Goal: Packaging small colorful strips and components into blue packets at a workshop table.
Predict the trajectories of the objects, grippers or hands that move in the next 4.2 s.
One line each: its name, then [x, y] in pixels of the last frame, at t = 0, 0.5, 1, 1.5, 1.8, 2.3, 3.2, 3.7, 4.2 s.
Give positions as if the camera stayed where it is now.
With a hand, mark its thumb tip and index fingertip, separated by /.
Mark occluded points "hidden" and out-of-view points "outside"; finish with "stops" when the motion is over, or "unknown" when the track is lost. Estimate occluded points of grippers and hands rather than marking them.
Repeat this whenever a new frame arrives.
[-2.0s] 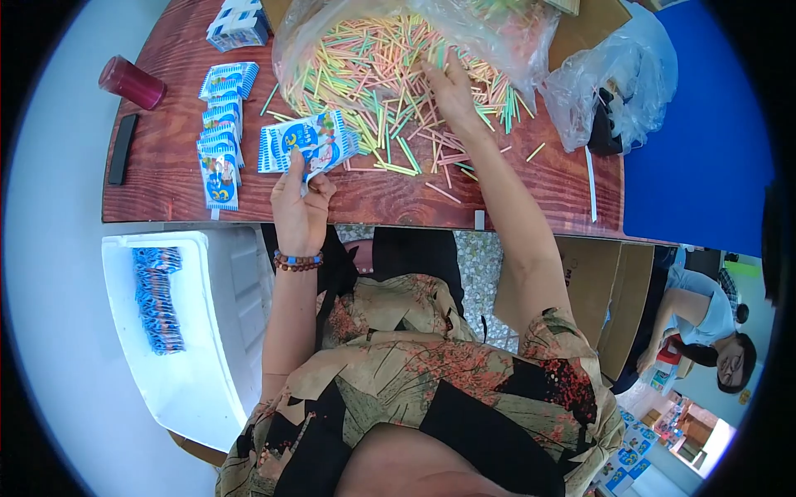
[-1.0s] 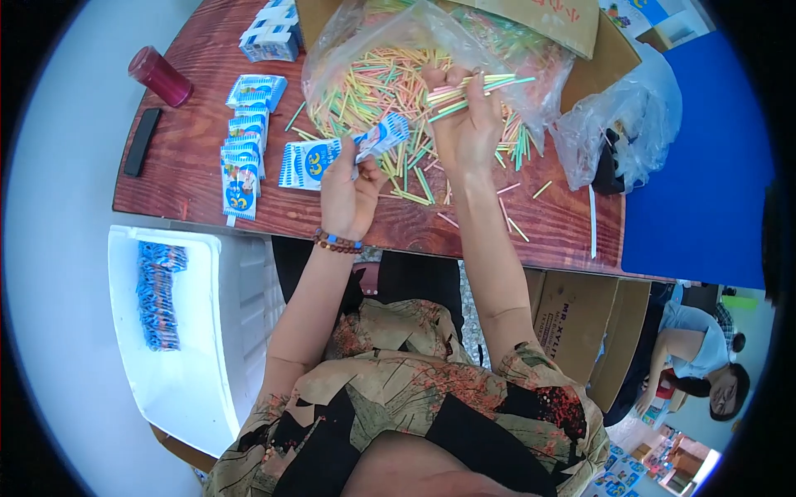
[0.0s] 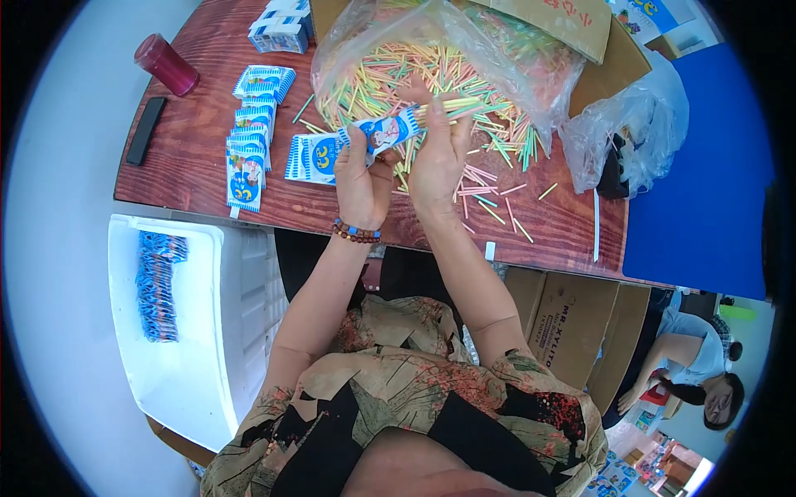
blue and white packet: [383, 133] [383, 119] [388, 116] [394, 97] [387, 88] [373, 79] [236, 188] stops
blue and white packet: [315, 158] [315, 158] [315, 158] [315, 158] [315, 158] [315, 158] [315, 158] [336, 141] [329, 136]
bunch of colorful sticks: [445, 111] [421, 106] hidden hidden hidden hidden hidden hidden hidden
left hand: [349, 128]/[372, 127] [352, 116]/[375, 115] [357, 114]/[382, 109] [363, 100]/[388, 91] [362, 94]/[383, 82] [333, 109]/[359, 86] [262, 209]/[248, 197] [280, 174]/[266, 157] [313, 129]/[319, 123]
right hand: [441, 104]/[434, 93] [433, 87]/[403, 80] [423, 81]/[402, 70] [461, 62]/[442, 61] [441, 75]/[421, 85] [406, 70]/[397, 75] [312, 126]/[324, 121] [361, 133]/[372, 130] [351, 130]/[350, 131]

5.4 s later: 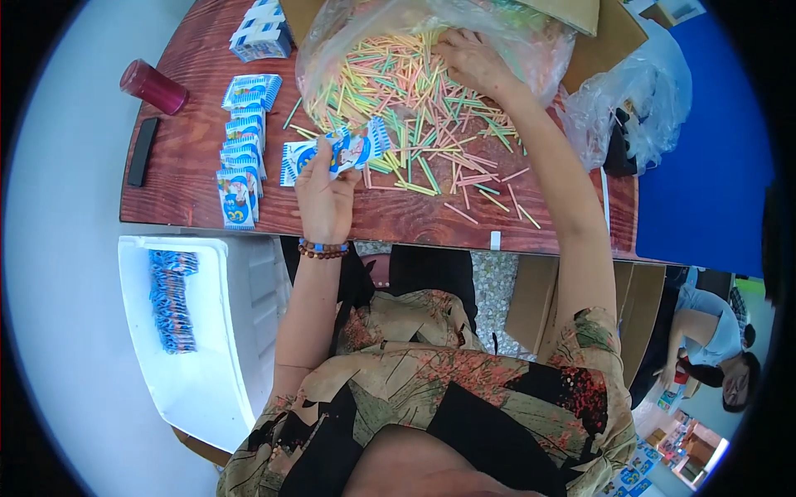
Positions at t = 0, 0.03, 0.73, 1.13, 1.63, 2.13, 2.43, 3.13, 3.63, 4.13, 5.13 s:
blue and white packet: [348, 149] [347, 149] [339, 155] [349, 159] [347, 164] [368, 137] [366, 136] [372, 125] [363, 107] [340, 101] [236, 196]
bunch of colorful sticks: hidden hidden [470, 40] [456, 82] [446, 88] [455, 82] [432, 96] [407, 94] hidden hidden hidden
left hand: [318, 144]/[332, 144] [318, 144]/[332, 144] [320, 155]/[332, 149] [328, 157]/[340, 149] [329, 156]/[342, 149] [341, 135]/[356, 135] [336, 135]/[350, 132] [338, 123]/[355, 120] [334, 114]/[354, 99] [320, 113]/[337, 97] [260, 207]/[225, 197]
right hand: [455, 67]/[438, 51] [452, 67]/[436, 51] [456, 53]/[453, 50] [441, 84]/[438, 74] [438, 90]/[439, 84] [472, 63]/[453, 59] [455, 77]/[417, 75] [422, 73]/[392, 72] [412, 40]/[378, 28] [356, 98]/[361, 91] [352, 114]/[363, 106]

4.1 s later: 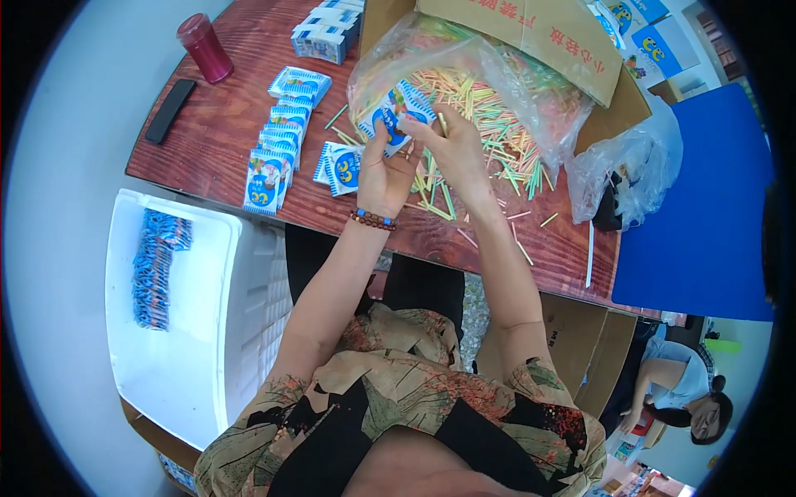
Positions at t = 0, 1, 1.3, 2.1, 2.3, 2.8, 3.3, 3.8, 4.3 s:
blue and white packet: [398, 117] [265, 178] [269, 175] [267, 181] stops
blue and white packet: [346, 169] [346, 169] [346, 169] [379, 147] [383, 153] [345, 143] [363, 147] [382, 160] [390, 161]
blue and white packet: hidden hidden hidden hidden hidden [367, 176] [356, 161] stops
left hand: [375, 122]/[392, 113] [284, 195]/[254, 175] [294, 186]/[251, 173] [349, 147]/[333, 130] [364, 140]/[366, 135] [320, 137]/[327, 139] [335, 140]/[341, 138] [351, 147]/[361, 146] [350, 153]/[364, 156]
right hand: [416, 118]/[418, 113] [396, 132]/[404, 127] [407, 144]/[421, 134] [405, 120]/[396, 122] [401, 143]/[394, 142] [378, 155]/[373, 149] [376, 145]/[373, 143] [398, 147]/[392, 157] [409, 172]/[401, 164]

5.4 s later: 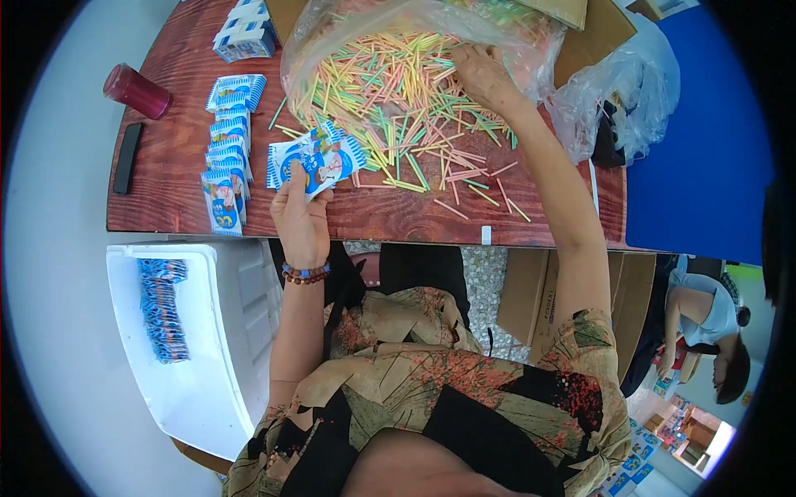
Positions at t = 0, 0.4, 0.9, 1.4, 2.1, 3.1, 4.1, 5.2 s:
blue and white packet: [321, 163] [325, 166] [334, 166] [351, 130] [346, 131] [358, 112] [361, 99] [345, 104]
bunch of colorful sticks: hidden [459, 44] [442, 64] [446, 66] [418, 91] [387, 88] hidden hidden
left hand: [295, 168]/[307, 167] [297, 169]/[309, 169] [303, 169]/[316, 168] [319, 134]/[339, 141] [310, 138]/[330, 135] [325, 114]/[345, 103] [328, 105]/[350, 93] [322, 113]/[339, 96]
right hand: [462, 70]/[456, 57] [454, 55]/[451, 47] [427, 71]/[423, 61] [444, 52]/[440, 45] [413, 79]/[410, 71] [397, 67]/[365, 59] [419, 28]/[385, 22] [373, 79]/[378, 45]

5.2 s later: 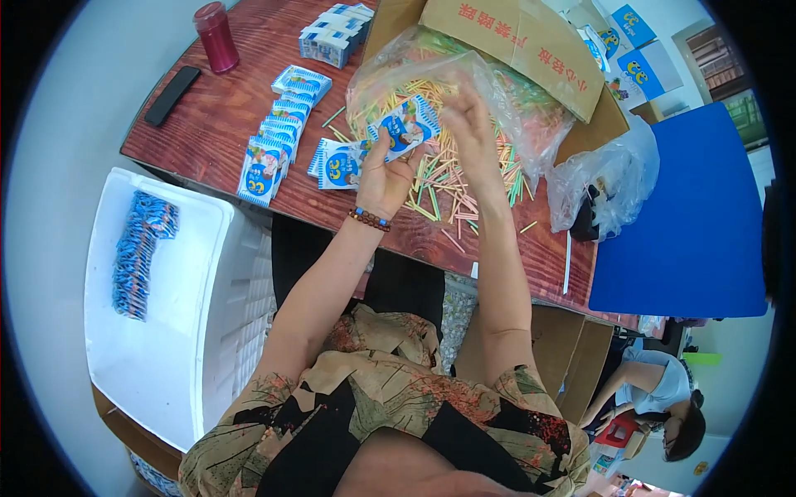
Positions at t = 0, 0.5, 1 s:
blue and white packet: [403, 128] [353, 131] [268, 159]
left hand: [384, 128]/[399, 120] [312, 161]/[310, 150] [288, 174]/[234, 141]
right hand: [437, 116]/[445, 93] [363, 126]/[358, 120] [288, 118]/[296, 111]

